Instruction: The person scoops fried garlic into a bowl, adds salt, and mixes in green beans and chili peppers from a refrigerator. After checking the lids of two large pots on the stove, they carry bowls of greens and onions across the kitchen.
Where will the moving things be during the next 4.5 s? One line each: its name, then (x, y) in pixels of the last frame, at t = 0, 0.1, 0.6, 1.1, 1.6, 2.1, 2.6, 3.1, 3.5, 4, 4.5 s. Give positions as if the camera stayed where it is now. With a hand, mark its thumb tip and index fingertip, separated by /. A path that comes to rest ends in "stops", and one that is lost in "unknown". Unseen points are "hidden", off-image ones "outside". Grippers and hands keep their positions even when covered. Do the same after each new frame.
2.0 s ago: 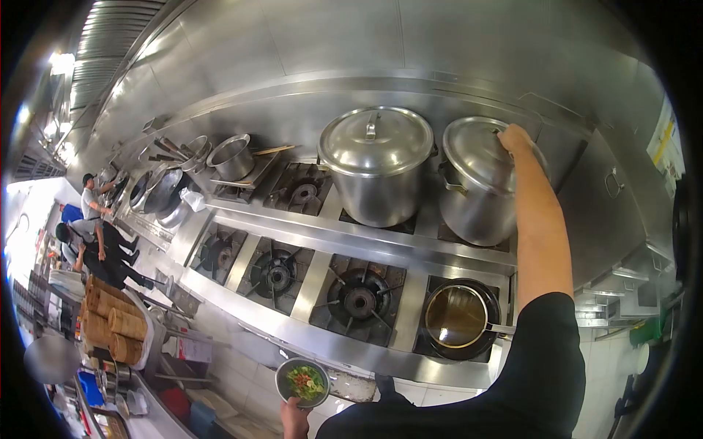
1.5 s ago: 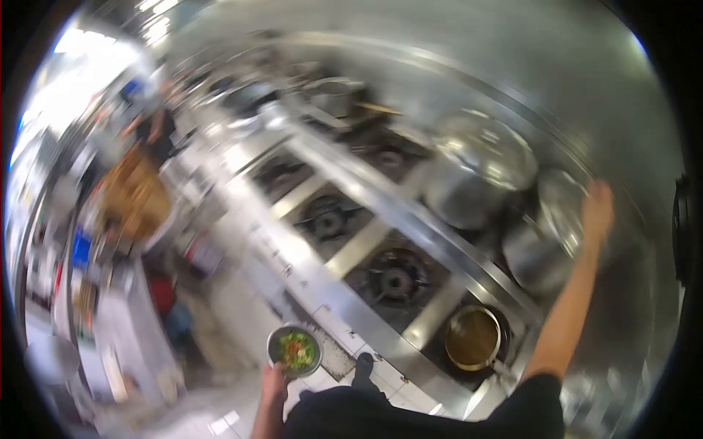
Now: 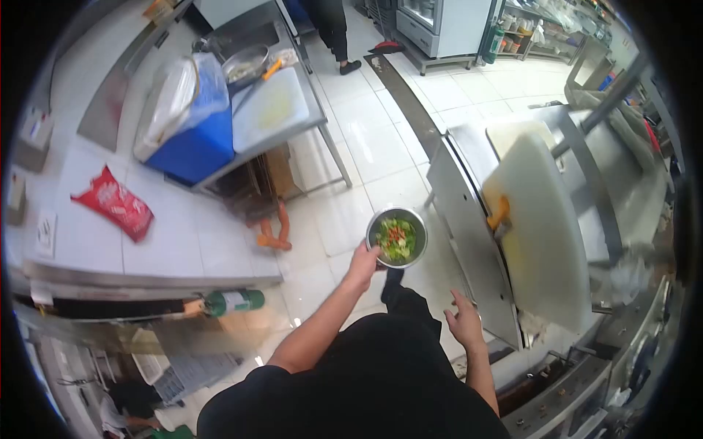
small steel bowl of chopped greens and chili: (397, 238) (394, 228) (362, 150) (433, 105) (457, 92) (483, 90) (496, 118) (527, 70) (545, 79) (554, 91) (585, 86)
left hand: (380, 251)/(382, 239) (377, 235)/(379, 225) (346, 147)/(347, 144) (324, 82)/(312, 69) (329, 80)/(316, 72) (362, 55)/(353, 60) (431, 26)/(427, 29) (430, 31)/(428, 34) (466, 31)/(465, 33) (521, 36)/(519, 38) (521, 39)/(519, 41)
right hand: (448, 313)/(456, 290) (436, 277)/(443, 249) (382, 139)/(386, 143) (439, 96)/(439, 99) (464, 85)/(463, 88) (485, 81)/(485, 84) (495, 111)/(497, 116) (530, 67)/(530, 70) (547, 74)/(547, 76) (555, 88)/(555, 91) (586, 82)/(586, 83)

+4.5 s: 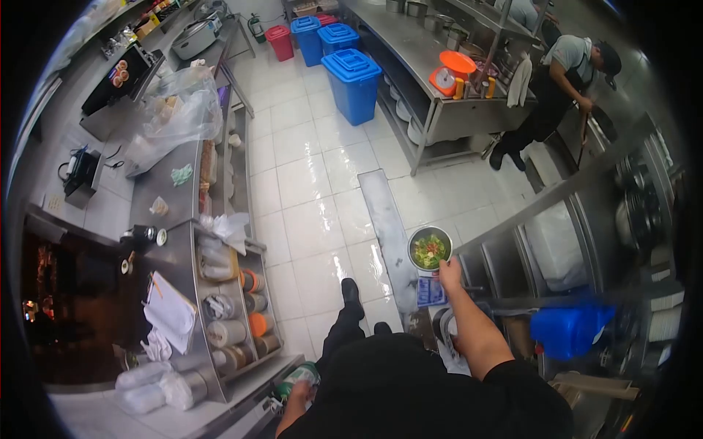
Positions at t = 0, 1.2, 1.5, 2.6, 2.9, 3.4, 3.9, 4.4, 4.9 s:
small steel bowl of chopped greens and chili: (429, 248) (401, 118) (403, 58) (413, 22) stops
steel pot of creamy white liquid: hidden (433, 20) (433, 20) (433, 20) (433, 20) (434, 20) (421, 13) (414, 4) (427, 28)
left hand: (310, 379)/(312, 381) (289, 150)/(289, 156) (305, 149)/(305, 154) (324, 81)/(323, 85) (341, 56)/(340, 59) (330, 98)/(327, 103) (349, 63)/(348, 67) (351, 40)/(352, 44) (400, 7)/(402, 8)
right hand: (441, 261)/(442, 263) (408, 119)/(409, 123) (406, 58)/(406, 61) (417, 26)/(416, 29) (439, 21)/(439, 22) (446, 16)/(448, 23) (429, 14)/(430, 16) (420, 5)/(421, 6) (429, 31)/(431, 31)

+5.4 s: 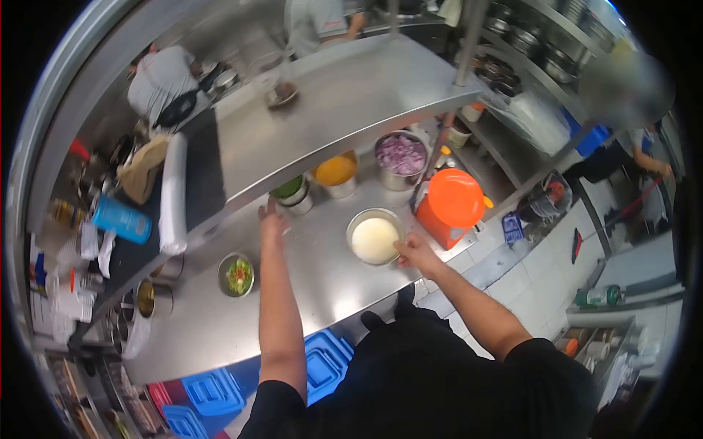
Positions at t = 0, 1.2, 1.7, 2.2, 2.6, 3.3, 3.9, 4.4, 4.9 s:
stacked steel containers of green beans: (291, 193) (261, 265) (266, 309) (311, 316) (503, 291) (569, 249) (565, 169) (586, 172) (592, 187)
steel pot of chopped red onions: (400, 159) (400, 158) (393, 147) (436, 225) (544, 314) (577, 320) (579, 297) (567, 311) (563, 320)
left hand: (271, 203)/(265, 207) (254, 284)/(250, 276) (260, 331)/(253, 313) (292, 338)/(285, 315) (480, 307)/(479, 292) (561, 247)/(560, 241) (561, 165)/(559, 161) (583, 161)/(585, 163) (589, 174)/(591, 177)
right hand: (395, 242)/(403, 247) (401, 173)/(401, 174) (406, 153)/(411, 152) (465, 234)/(466, 234) (547, 324)/(549, 328) (572, 335)/(573, 342) (572, 317)/(573, 321) (554, 325)/(553, 328) (549, 332)/(547, 335)

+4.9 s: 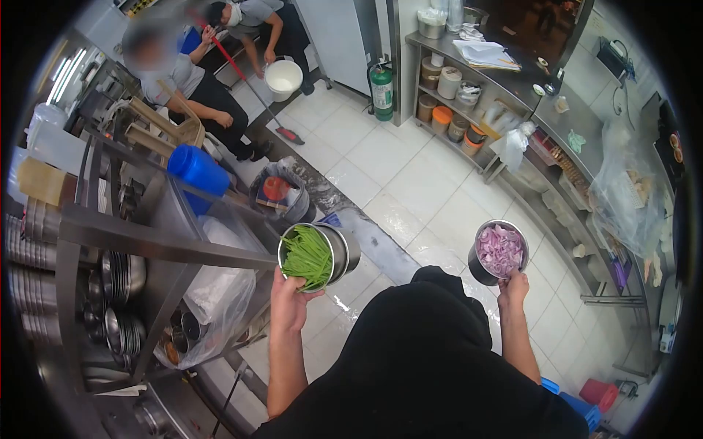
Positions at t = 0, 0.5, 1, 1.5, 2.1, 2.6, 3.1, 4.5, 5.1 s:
stacked steel containers of green beans: (316, 256) (316, 256) (351, 189) (325, 137) (295, 106) (279, 57) (263, 55) (227, 43) (242, 25)
steel pot of chopped red onions: (499, 251) (496, 231) (477, 172) (409, 110) (362, 76) (347, 52) (308, 40) (268, 28) (276, 18)
left hand: (301, 279)/(296, 256) (307, 277)/(300, 258) (342, 201)/(335, 192) (322, 143)/(314, 143) (293, 108)/(288, 114) (276, 58)/(272, 61) (262, 54)/(259, 58) (224, 42)/(223, 46) (236, 26)/(240, 26)
right hand: (511, 269)/(514, 272) (510, 246)/(513, 251) (493, 183)/(497, 186) (426, 112)/(433, 111) (375, 72)/(379, 69) (359, 49)/(360, 47) (316, 36)/(319, 34) (273, 26)/(274, 24) (277, 17)/(277, 17)

